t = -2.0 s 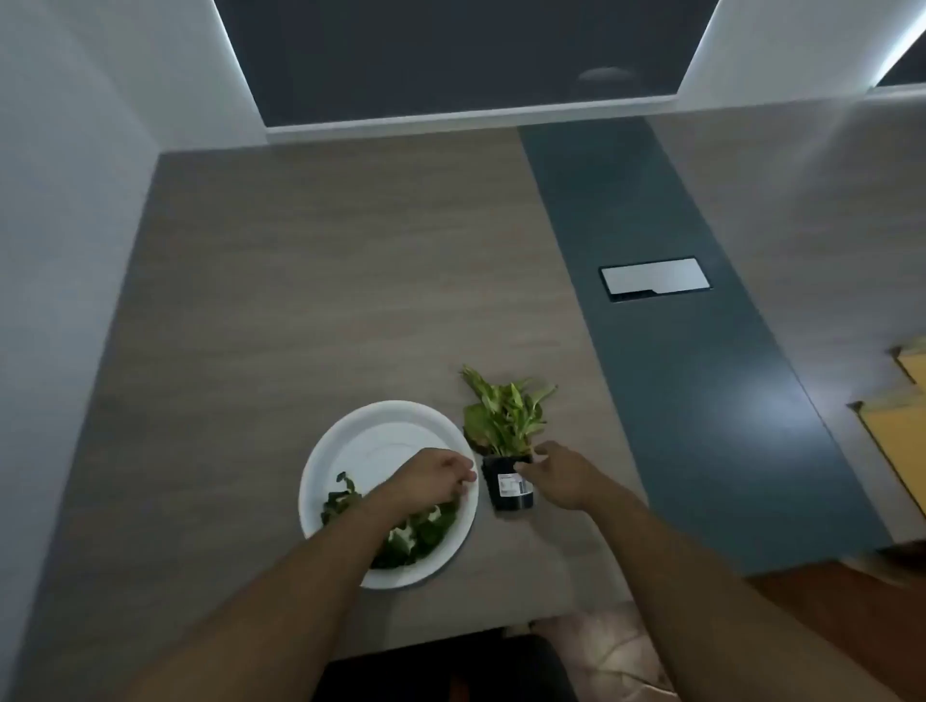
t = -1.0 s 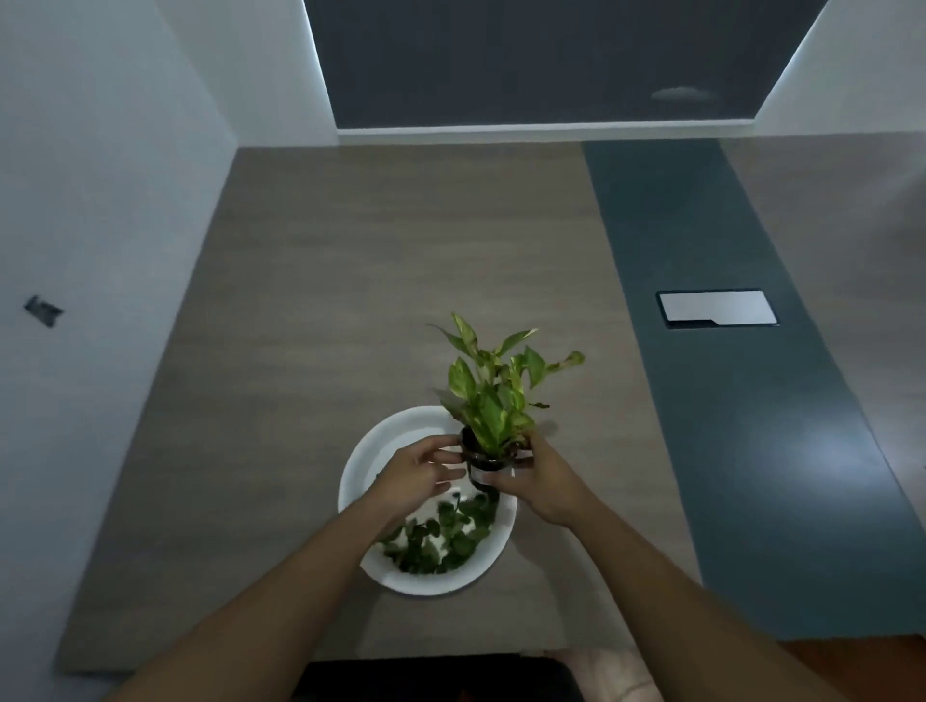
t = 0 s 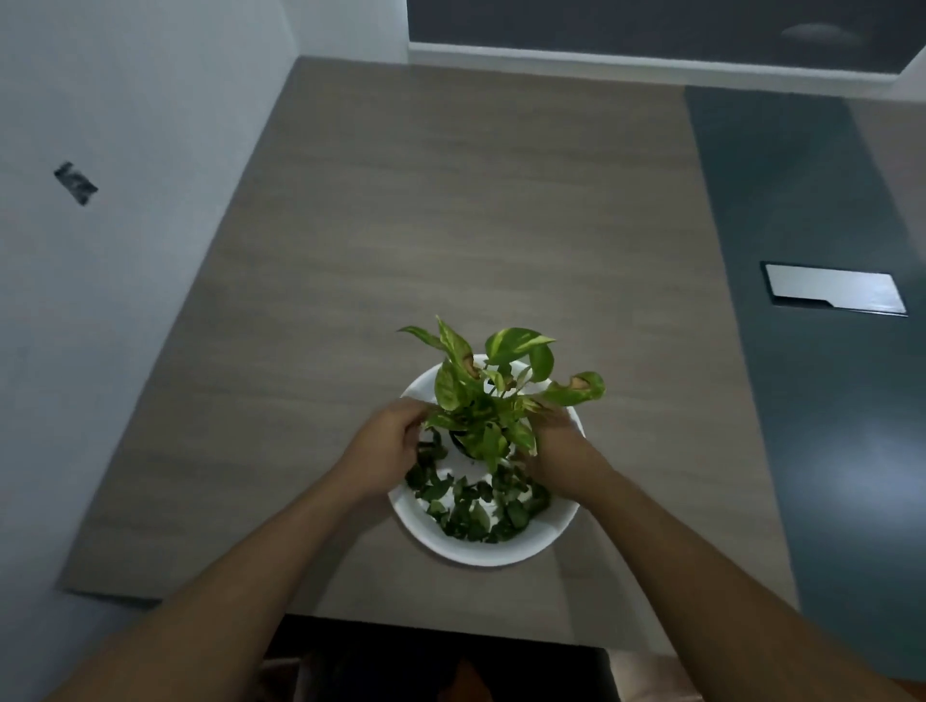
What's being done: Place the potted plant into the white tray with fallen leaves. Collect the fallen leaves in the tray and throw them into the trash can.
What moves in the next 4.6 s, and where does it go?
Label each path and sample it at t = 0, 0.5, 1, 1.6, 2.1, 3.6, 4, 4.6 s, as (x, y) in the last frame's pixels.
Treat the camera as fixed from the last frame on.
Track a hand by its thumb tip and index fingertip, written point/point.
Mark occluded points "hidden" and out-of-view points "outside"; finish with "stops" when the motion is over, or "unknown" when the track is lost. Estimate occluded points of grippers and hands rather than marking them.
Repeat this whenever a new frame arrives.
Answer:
left hand: (412, 424)/(441, 415) (435, 397)/(441, 396) (438, 460)/(442, 453) (436, 486)/(433, 486) (429, 502)/(446, 497) (453, 503)/(457, 484) (463, 512)/(466, 502) (456, 537)/(470, 494)
right hand: (509, 452)/(507, 416) (527, 408)/(526, 395) (539, 492)/(534, 474) (507, 509)/(498, 496) (492, 517)/(466, 498) (516, 502)/(523, 483) (505, 507)/(517, 492) (496, 539)/(490, 479)

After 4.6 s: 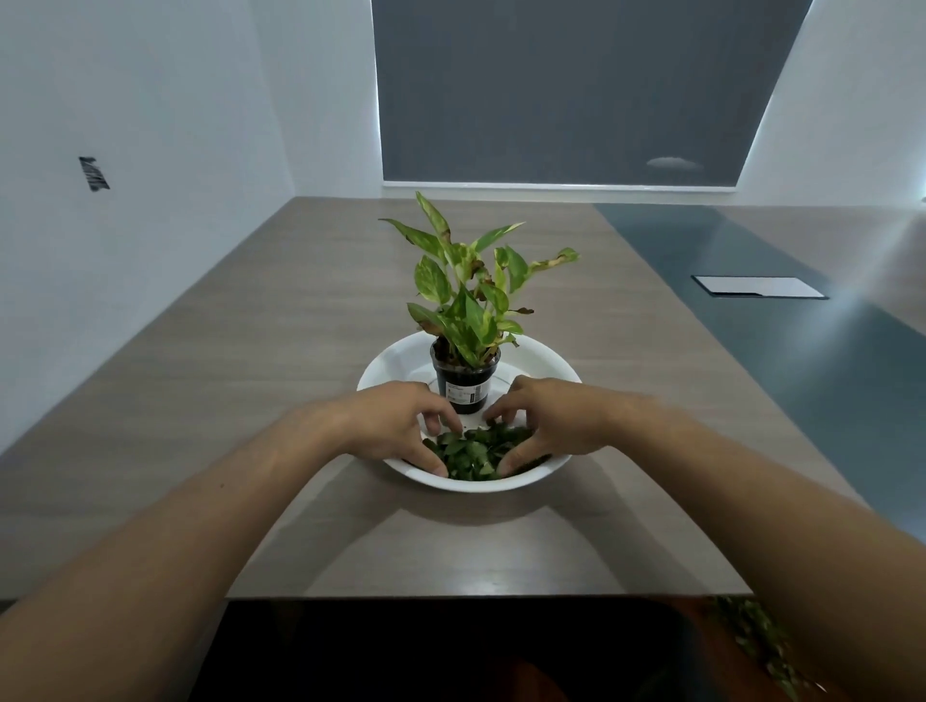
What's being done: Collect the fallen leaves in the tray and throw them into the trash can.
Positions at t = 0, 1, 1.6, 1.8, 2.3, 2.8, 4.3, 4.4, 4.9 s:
bunch of green leaves: hidden hidden (440, 453) (432, 439) (437, 401) (420, 386) outside outside outside
bunch of green leaves: hidden hidden (518, 452) (517, 434) (537, 387) (524, 375) outside outside outside
left hand: (450, 472)/(463, 430) (454, 440)/(443, 442) (446, 458)/(457, 449) (442, 436)/(451, 428) (440, 396)/(447, 388) (422, 382)/(430, 372) outside outside outside
right hand: (500, 471)/(484, 422) (510, 466)/(490, 437) (515, 446)/(501, 441) (515, 431)/(504, 425) (542, 381)/(532, 374) (527, 368)/(520, 362) outside outside outside

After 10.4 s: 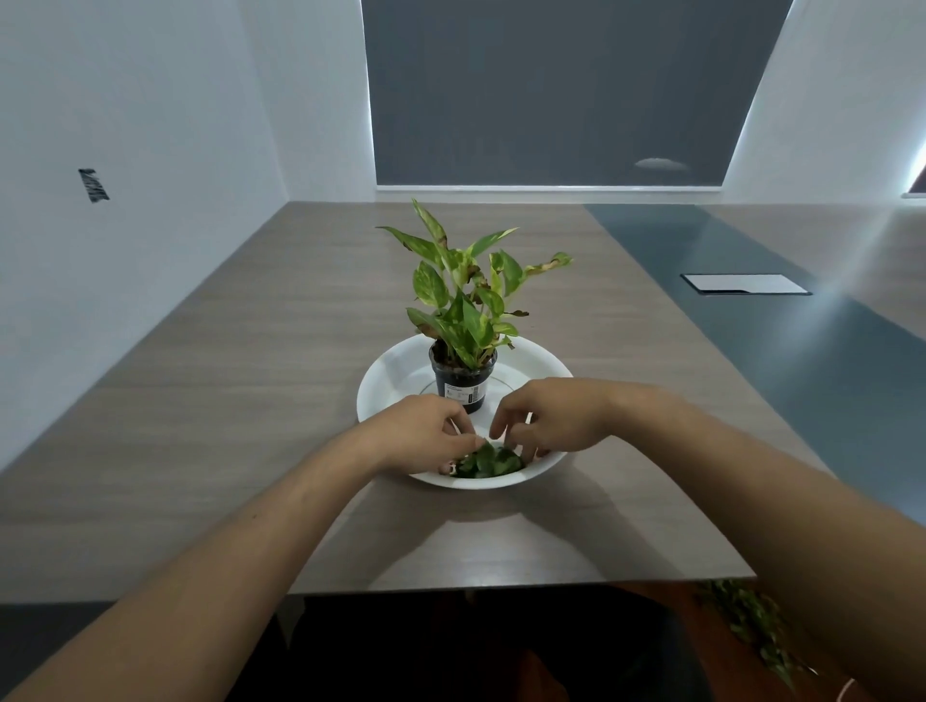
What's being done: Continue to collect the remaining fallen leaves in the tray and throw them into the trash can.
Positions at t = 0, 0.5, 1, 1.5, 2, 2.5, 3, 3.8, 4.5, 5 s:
small bunch of green leaves: hidden (479, 457) (462, 455) (447, 429) (374, 429) (105, 602) outside hidden hidden hidden
small bunch of green leaves: hidden (497, 458) (488, 456) (499, 422) (421, 420) (159, 592) outside hidden hidden hidden
left hand: (483, 437)/(470, 440) (490, 470)/(480, 442) (464, 456)/(465, 449) (451, 433)/(445, 422) (377, 437)/(371, 425) (122, 606)/(105, 596) outside outside outside (326, 440)/(338, 414)
right hand: (514, 430)/(495, 436) (498, 472)/(492, 446) (495, 456)/(490, 446) (505, 424)/(506, 420) (427, 431)/(429, 422) (173, 600)/(175, 585) outside outside outside (372, 434)/(362, 431)

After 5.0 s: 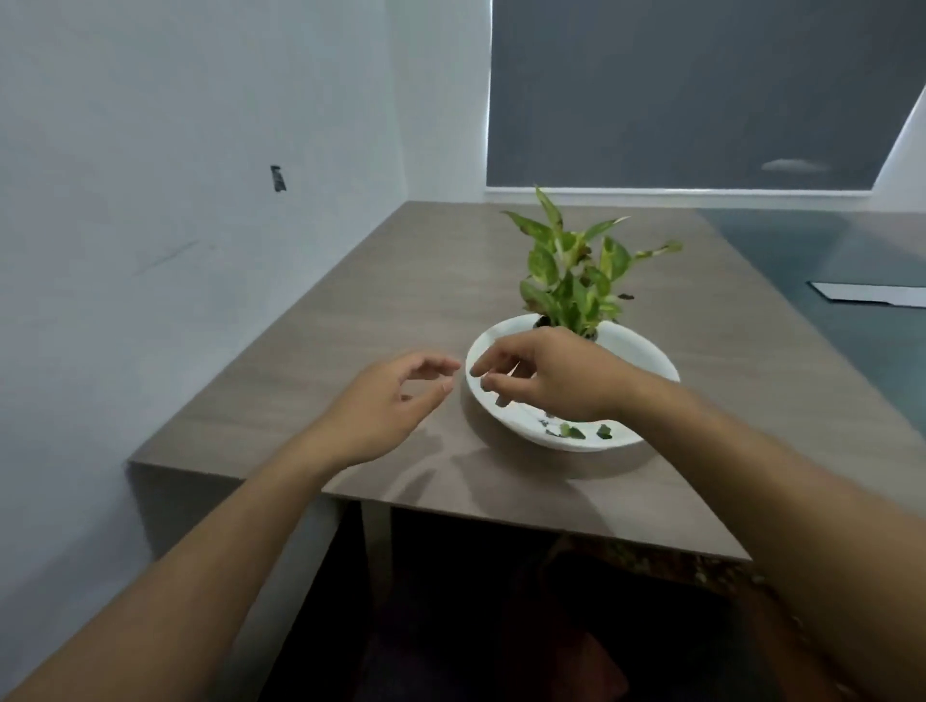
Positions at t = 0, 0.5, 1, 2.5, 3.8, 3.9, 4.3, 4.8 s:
left hand: (450, 379)/(459, 362) (502, 379)/(505, 353) (498, 378)/(500, 353) (537, 393)/(534, 414) (541, 425)/(549, 424) (540, 423)/(547, 422) (568, 440)/(567, 426) (556, 425)/(559, 428)
right hand: (488, 379)/(479, 377) (564, 409)/(541, 414) (589, 417)/(558, 431) (607, 408)/(576, 418) (581, 438)/(568, 416) (583, 434)/(573, 419) (591, 436)/(578, 421) (592, 432)/(589, 426)

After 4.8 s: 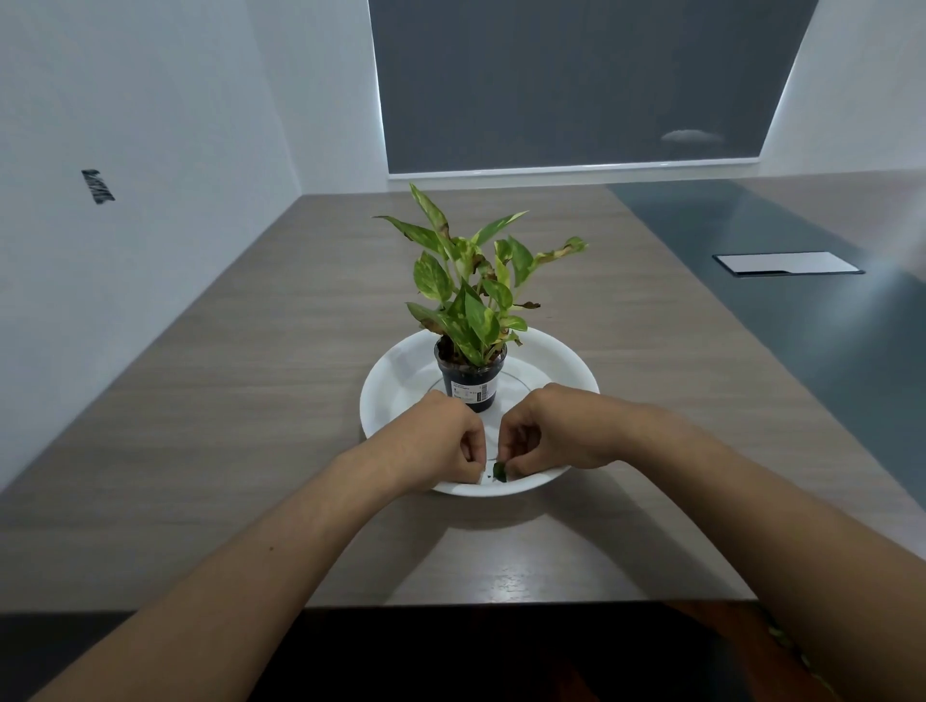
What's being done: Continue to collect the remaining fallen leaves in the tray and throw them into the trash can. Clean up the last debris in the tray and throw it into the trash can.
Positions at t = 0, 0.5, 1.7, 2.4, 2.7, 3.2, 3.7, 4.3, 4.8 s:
dark green leaf scraps: (499, 470) (490, 448) outside hidden hidden hidden hidden hidden hidden
small green leaf: (470, 472) (457, 474) (457, 474) (457, 474) (457, 474) (457, 474) (457, 474) (449, 466) (446, 471)
left hand: (471, 464)/(475, 467) (437, 454)/(433, 451) outside outside outside (192, 474)/(223, 457) (402, 420)/(374, 368) (394, 425)/(372, 374) (381, 390)/(376, 358)
right hand: (512, 466)/(508, 457) (505, 443)/(504, 441) outside outside outside (272, 497)/(267, 489) (474, 475)/(479, 463) (455, 465)/(474, 457) (461, 450)/(472, 455)

